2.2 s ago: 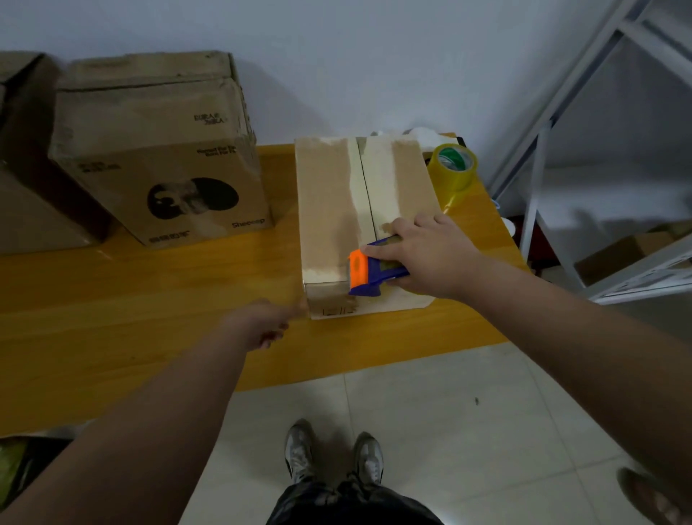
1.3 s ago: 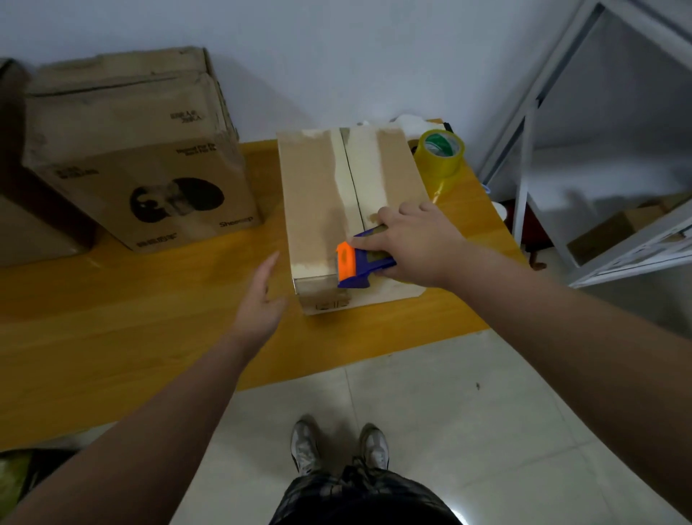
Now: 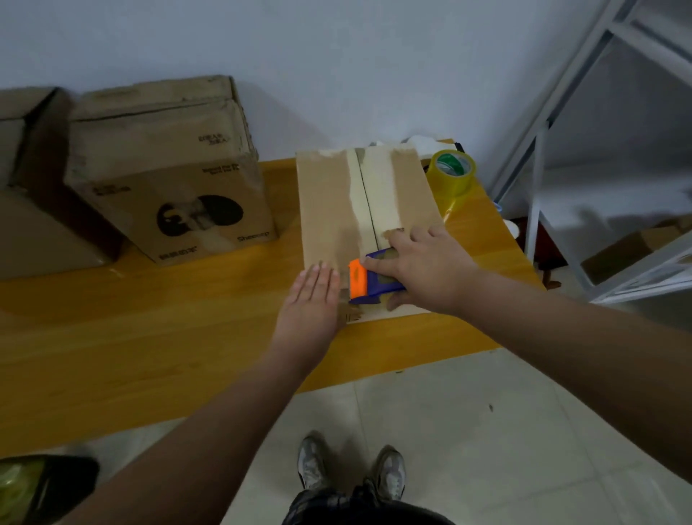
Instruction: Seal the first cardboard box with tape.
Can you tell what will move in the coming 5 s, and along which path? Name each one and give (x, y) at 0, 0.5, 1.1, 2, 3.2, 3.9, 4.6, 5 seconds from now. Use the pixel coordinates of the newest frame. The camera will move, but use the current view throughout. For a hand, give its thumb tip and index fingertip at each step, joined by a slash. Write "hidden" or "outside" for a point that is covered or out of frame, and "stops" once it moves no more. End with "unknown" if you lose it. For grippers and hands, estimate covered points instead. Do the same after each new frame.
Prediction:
small cardboard box with pale torn strips: (370, 229) (383, 237) (378, 233) (361, 224) (369, 227) (376, 242) (378, 242) (384, 242)
blue and orange tape dispenser: (377, 276) (437, 269) (424, 267) (408, 261) (470, 268) (506, 244) (505, 243) (529, 251)
left hand: (349, 309)/(337, 259) (344, 303)/(338, 257) (310, 294)/(327, 256) (361, 290)/(358, 243) (430, 274)/(422, 237) (435, 287)/(416, 235) (441, 266)/(442, 231) (443, 277)/(451, 243)
right hand: (379, 295)/(356, 244) (438, 289)/(415, 239) (421, 279)/(400, 236) (413, 284)/(396, 230) (480, 286)/(462, 240) (519, 258)/(492, 216) (517, 260)/(489, 218) (550, 270)/(520, 231)

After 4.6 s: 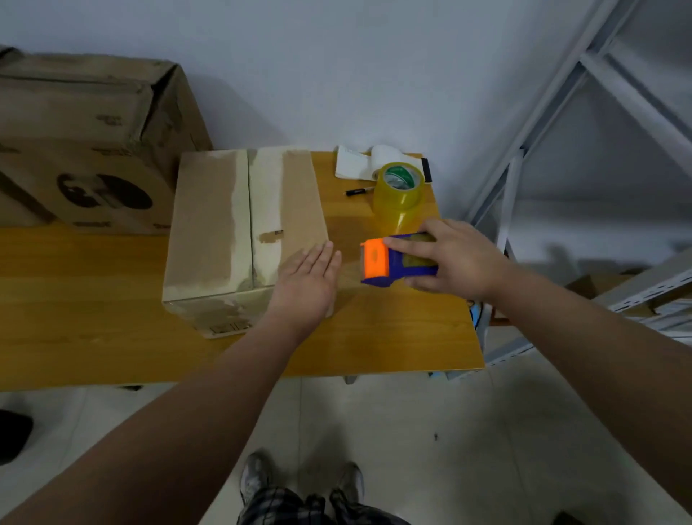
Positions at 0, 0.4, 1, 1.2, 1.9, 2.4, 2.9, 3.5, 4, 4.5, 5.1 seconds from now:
blue and orange tape dispenser: (396, 260) (424, 273) (397, 298) (404, 305) (365, 312) (362, 313) (412, 333) (375, 311) stops
left hand: (333, 275)/(340, 239) (333, 286)/(346, 252) (325, 298)/(324, 255) (314, 290)/(321, 252) (319, 290)/(320, 253) (325, 293)/(321, 254) (322, 291)/(321, 253) (338, 298)/(319, 257) (318, 310)/(306, 255) (282, 316)/(269, 259) (296, 320)/(293, 265)
right hand: (404, 279)/(381, 231) (440, 295)/(410, 250) (407, 312)/(385, 267) (418, 324)/(396, 277) (367, 315)/(355, 288) (358, 314)/(361, 296) (412, 334)/(414, 323) (375, 293)/(388, 308) (350, 279)/(369, 262) (328, 300)/(348, 295) (315, 305)/(318, 286)

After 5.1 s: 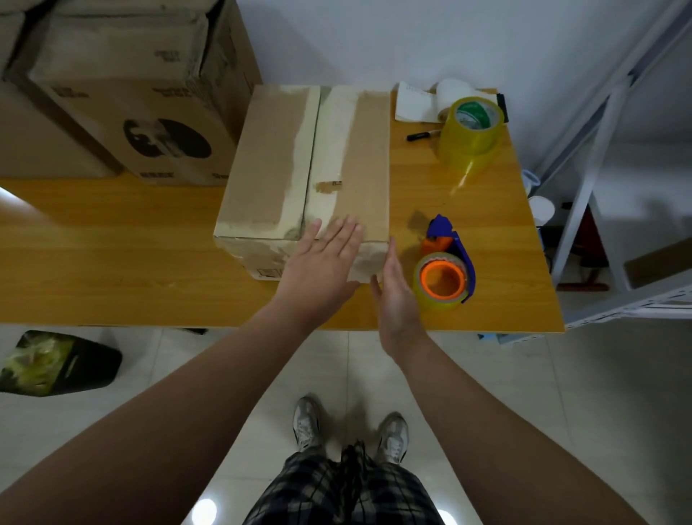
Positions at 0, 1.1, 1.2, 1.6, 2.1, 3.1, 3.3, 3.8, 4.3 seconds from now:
small cardboard box with pale torn strips: (310, 182) (302, 176) (302, 175) (303, 176) (284, 176) (280, 174) (287, 174) (301, 173) (301, 171)
left hand: (365, 271)/(363, 212) (346, 265)/(353, 217) (343, 264)/(352, 216) (292, 274)/(297, 229) (213, 223)/(221, 203) (255, 214)/(263, 199) (309, 210)/(328, 184) (324, 244)/(324, 212) (371, 234)/(367, 204)
right hand: (386, 255)/(385, 237) (369, 242)/(354, 215) (372, 244)/(359, 230) (356, 259)/(361, 231) (316, 226)/(322, 208) (282, 226)/(308, 196) (352, 212)/(353, 195) (355, 233)/(363, 202) (379, 202)/(376, 196)

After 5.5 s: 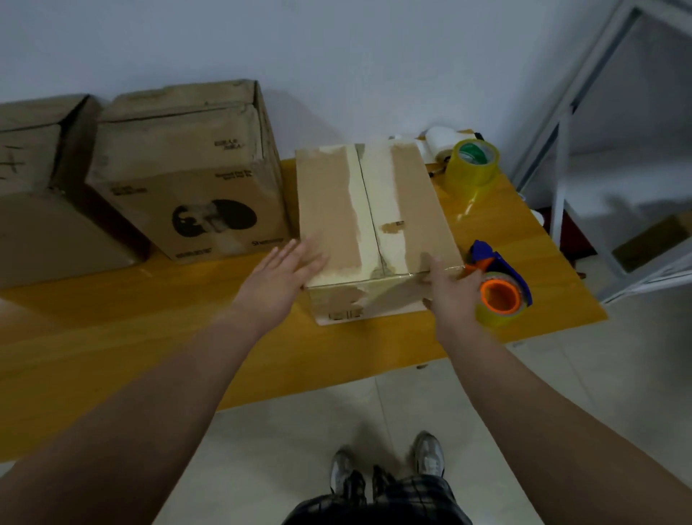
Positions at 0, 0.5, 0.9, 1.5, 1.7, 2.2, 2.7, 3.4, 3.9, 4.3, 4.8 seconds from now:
small cardboard box with pale torn strips: (373, 227) (376, 270) (359, 263) (371, 240) (381, 234) (405, 226) (418, 227) (426, 224) stops
blue and orange tape dispenser: (498, 284) (498, 284) (498, 284) (498, 284) (498, 284) (494, 280) (565, 243) (530, 202) (510, 187) (485, 226) (483, 264)
left hand: (293, 276)/(326, 240) (375, 298)/(379, 270) (314, 313)/(288, 260) (328, 297)/(321, 263) (328, 308)/(352, 263) (432, 314)/(420, 273) (494, 285)/(475, 249) (548, 157)/(524, 196) (477, 173)/(478, 186) (425, 230)/(427, 239) (339, 291)/(340, 301)
right hand: (431, 250)/(475, 264) (468, 301)/(488, 285) (445, 247)/(450, 255) (404, 259)/(410, 236) (430, 243)/(433, 226) (497, 290)/(506, 260) (569, 259)/(570, 209) (519, 221)/(525, 167) (499, 209)/(507, 152) (486, 246)/(460, 176) (485, 280)/(449, 223)

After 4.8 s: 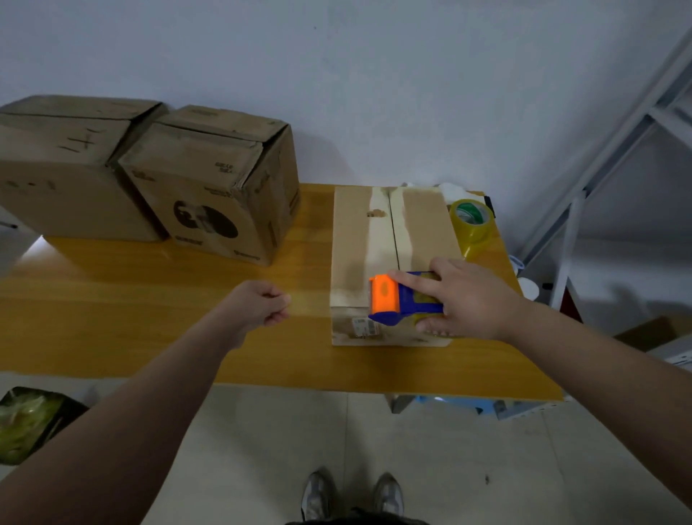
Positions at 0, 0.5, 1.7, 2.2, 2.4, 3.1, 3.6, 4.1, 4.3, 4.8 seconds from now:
blue and orange tape dispenser: (404, 300) (379, 299) (363, 300) (365, 302) (369, 302) (369, 300) (367, 293) (364, 295) (364, 294) (425, 280)
left hand: (289, 296)/(287, 305) (297, 285)/(278, 302) (327, 313)/(322, 334) (319, 302)/(318, 300) (313, 302)/(327, 305) (328, 315)/(342, 273) (343, 324)/(349, 275) (340, 309)/(344, 305) (339, 322)/(344, 306) (340, 302)/(348, 259)
right hand: (409, 317)/(387, 259) (391, 301)/(362, 262) (372, 310)/(355, 268) (373, 310)/(355, 268) (372, 311)/(356, 268) (369, 309)/(355, 266) (372, 305)/(353, 263) (370, 307)/(355, 265) (371, 305)/(355, 263) (421, 299)/(405, 253)

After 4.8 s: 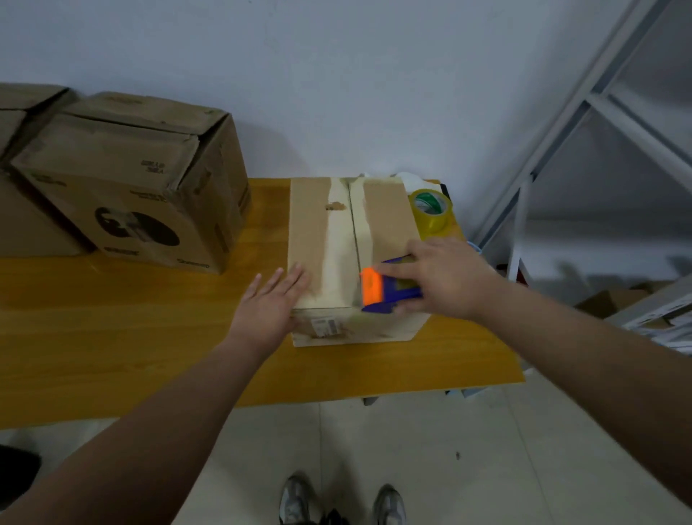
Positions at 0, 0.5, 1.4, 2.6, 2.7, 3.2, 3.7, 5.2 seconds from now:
small cardboard box with pale torn strips: (356, 258) (359, 255) (363, 254) (370, 256) (367, 256) (357, 259) (353, 261) (364, 261)
blue and orange tape dispenser: (390, 287) (421, 293) (419, 292) (485, 298) (487, 298) (493, 313) (469, 318) (458, 339)
left hand: (302, 310)/(306, 263) (301, 309)/(306, 259) (383, 317)/(383, 267) (448, 301)/(448, 261) (438, 299)/(441, 264) (411, 313)/(394, 290) (411, 311)/(409, 277) (443, 316)/(417, 275)
right hand: (387, 303)/(367, 254) (420, 304)/(398, 261) (419, 301)/(396, 263) (489, 307)/(465, 266) (489, 308)/(468, 266) (507, 338)/(489, 287) (479, 329)/(455, 290) (449, 289)/(439, 304)

